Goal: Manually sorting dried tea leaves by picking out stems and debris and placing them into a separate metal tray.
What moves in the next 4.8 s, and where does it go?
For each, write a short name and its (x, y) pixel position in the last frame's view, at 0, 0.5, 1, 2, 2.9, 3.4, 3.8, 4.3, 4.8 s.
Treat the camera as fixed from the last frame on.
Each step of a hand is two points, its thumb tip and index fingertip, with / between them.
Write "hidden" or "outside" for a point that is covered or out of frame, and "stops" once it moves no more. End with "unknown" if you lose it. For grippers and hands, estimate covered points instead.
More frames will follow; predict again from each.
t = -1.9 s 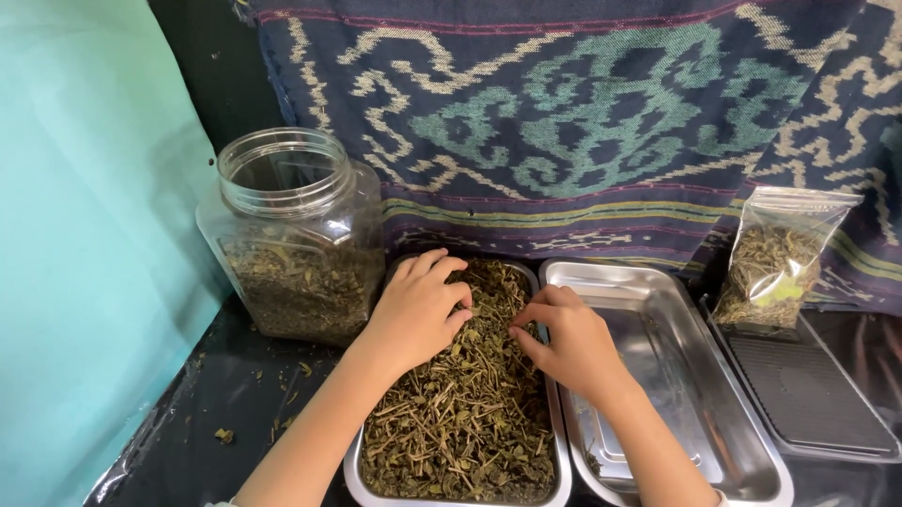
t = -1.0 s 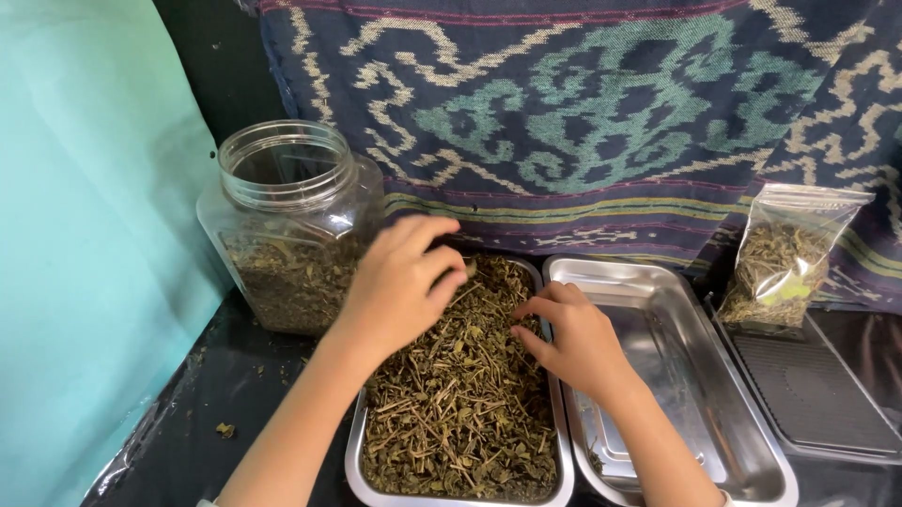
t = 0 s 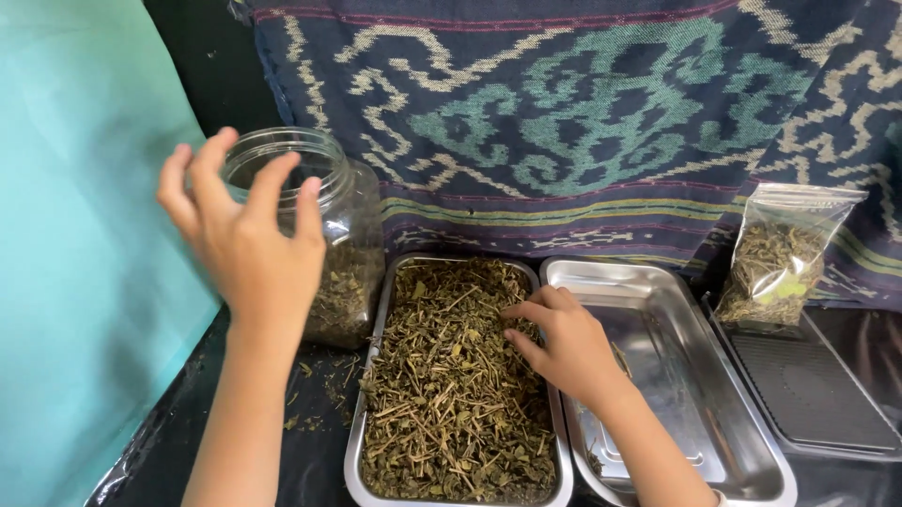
thin tea stem: hidden hidden (508, 334) (532, 302) hidden hidden hidden hidden hidden
thin pale tea stem: hidden hidden (470, 310) (462, 304) (466, 305) (502, 320) (551, 312) (622, 362) hidden
left hand: (305, 173)/(292, 158) (464, 291)/(454, 278) (454, 314)/(452, 314) (441, 306)/(447, 305) (447, 307)/(443, 311) (488, 315)/(485, 320) (470, 313)/(468, 304) (462, 317)/(458, 307) (469, 335)/(461, 324)
right hand: (509, 333)/(506, 317) (510, 339)/(511, 326) (515, 337)/(519, 332) (551, 321)/(555, 317) (585, 328)/(581, 314) (518, 328)/(517, 318) (578, 325)/(577, 316) (623, 348)/(626, 346) (555, 354)/(548, 349)

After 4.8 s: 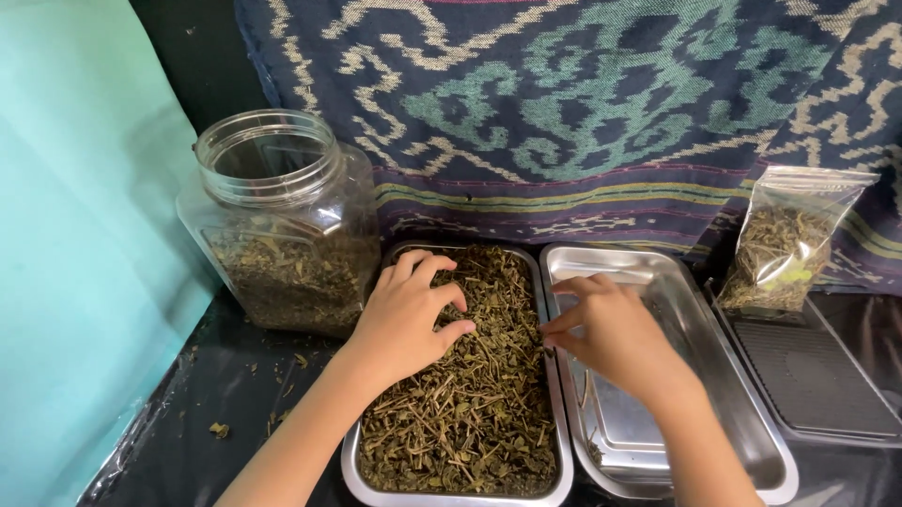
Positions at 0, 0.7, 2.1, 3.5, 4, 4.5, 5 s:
left hand: (465, 327)/(457, 314) (469, 386)/(449, 371) (454, 361)/(457, 313) (433, 343)/(424, 319) (439, 350)/(443, 335) (468, 374)/(470, 374) (445, 306)/(448, 306)
right hand: (554, 345)/(547, 340) (499, 393)/(507, 384) (608, 311)/(611, 300) (537, 322)/(542, 318) (599, 340)/(602, 333) (590, 336)/(588, 324) (587, 333)/(591, 317)

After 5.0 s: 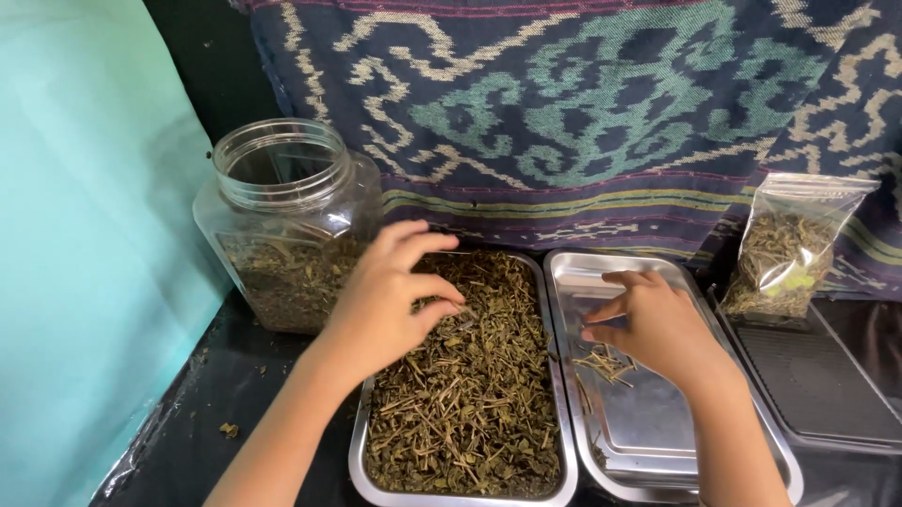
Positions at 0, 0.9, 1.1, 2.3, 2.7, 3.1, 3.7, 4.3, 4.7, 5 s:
curled dried tea leaf: (467, 311) (464, 315) (461, 311) (300, 166) hidden hidden hidden hidden hidden hidden
dark brown tea stem: hidden hidden hidden hidden hidden hidden hidden hidden (477, 332) (506, 316)
left hand: (451, 308)/(453, 308) (460, 314)/(450, 313) (453, 307)/(450, 310) (294, 178)/(289, 188) (271, 172)/(276, 167) (408, 232)/(398, 222) (452, 350)/(441, 351) (451, 333)/(446, 337) (446, 333)/(444, 334) (446, 330)/(438, 328)
right hand: (590, 337)/(594, 321) (568, 340)/(569, 334) (561, 341)/(562, 334) (553, 340)/(553, 335) (549, 341)/(548, 332) (530, 343)/(522, 317) (502, 344)/(488, 311) (490, 337)/(472, 310) (493, 341)/(488, 325) (522, 322)/(516, 317)

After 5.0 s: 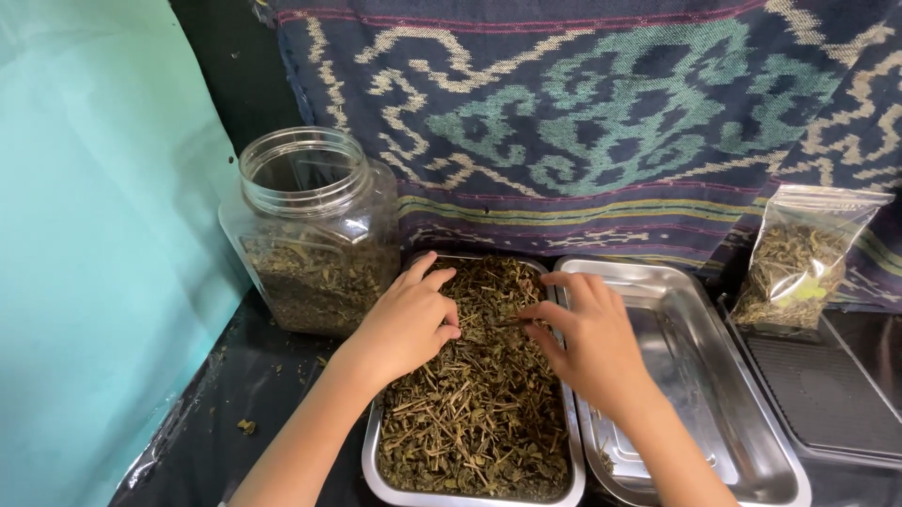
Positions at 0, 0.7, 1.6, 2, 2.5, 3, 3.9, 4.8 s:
dark brown tea stem: (516, 323) (634, 359) hidden hidden hidden hidden hidden hidden
left hand: (457, 335)/(450, 332) (457, 334)/(456, 340) (476, 331)/(466, 333) (496, 347)/(483, 345) (501, 344)/(493, 330) (512, 364)/(507, 342) (462, 321)/(473, 319) (496, 358)/(486, 349)
right hand: (532, 329)/(525, 324) (641, 334)/(636, 329) (550, 368)/(544, 349) (520, 338)/(516, 327) (612, 337)/(617, 331) (556, 385)/(559, 364) (494, 363)/(485, 341) (531, 313)/(523, 305)

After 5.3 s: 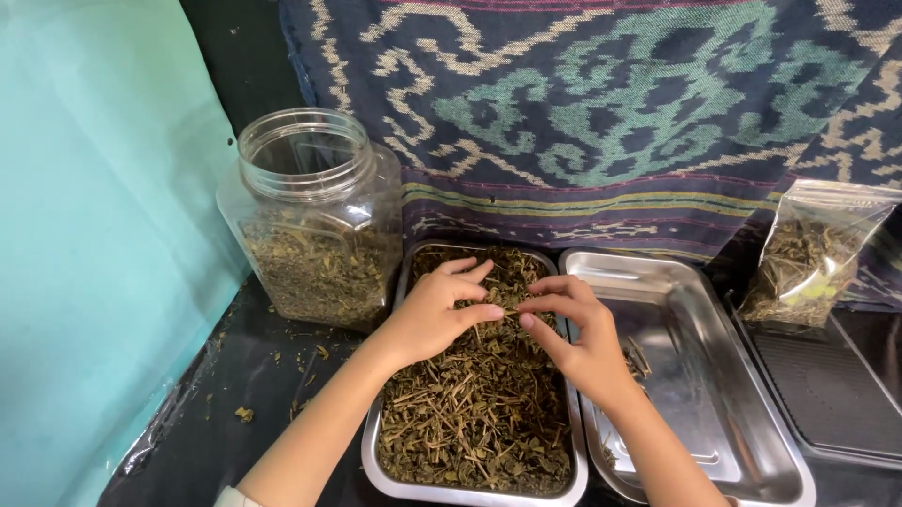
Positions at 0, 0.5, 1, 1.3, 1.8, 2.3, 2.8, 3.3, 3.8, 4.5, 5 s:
clump of dried tea leaves: (496, 306) (502, 298) (491, 286) (501, 292) (497, 283) (401, 206) (481, 260) (334, 175) (309, 145) hidden hidden
left hand: (503, 310)/(494, 314) (506, 305)/(498, 312) (500, 291)/(498, 305) (516, 298)/(521, 306) (510, 285)/(517, 292) (404, 209)/(418, 217) (485, 268)/(499, 265) (345, 176)/(344, 183) (306, 158)/(301, 148) (508, 282)/(502, 261) (489, 290)/(483, 287)
right hand: (524, 316)/(516, 309) (517, 322)/(516, 320) (548, 314)/(550, 309) (512, 332)/(514, 327) (517, 336)/(516, 330) (636, 336)/(631, 350) (568, 309)/(560, 288) (567, 300)/(563, 288) (538, 329)/(536, 313) (538, 342)/(536, 328) (540, 344)/(536, 334)

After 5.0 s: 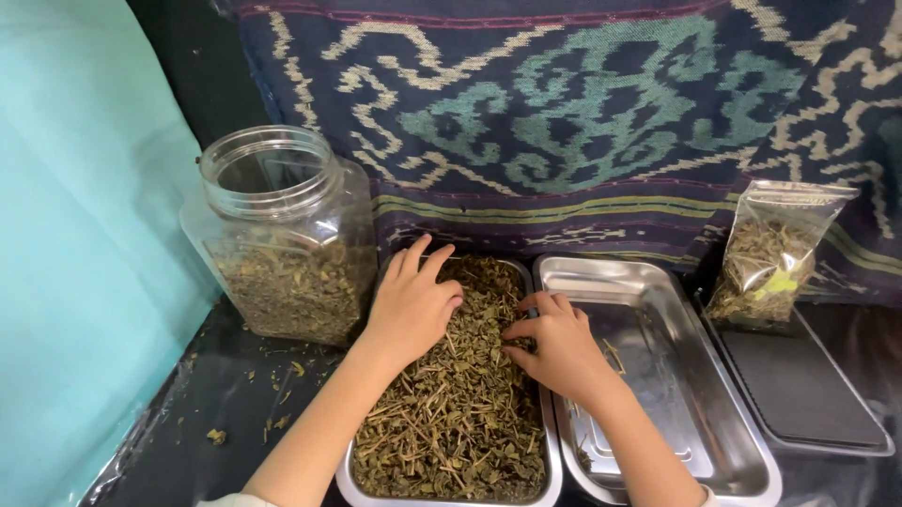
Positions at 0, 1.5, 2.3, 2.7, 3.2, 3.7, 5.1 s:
short brown tea stem: hidden hidden hidden (501, 320) (510, 320) (579, 325) hidden
left hand: (459, 300)/(453, 297) (452, 298)/(454, 292) (450, 302)/(447, 303) (492, 318)/(489, 326) (484, 309)/(490, 305) (442, 328)/(435, 328) (421, 350)/(409, 336)
right hand: (511, 351)/(508, 342) (514, 311)/(517, 309) (569, 329)/(586, 308) (510, 327)/(506, 312) (515, 321)/(514, 317) (601, 322)/(602, 327) (565, 345)/(566, 331)

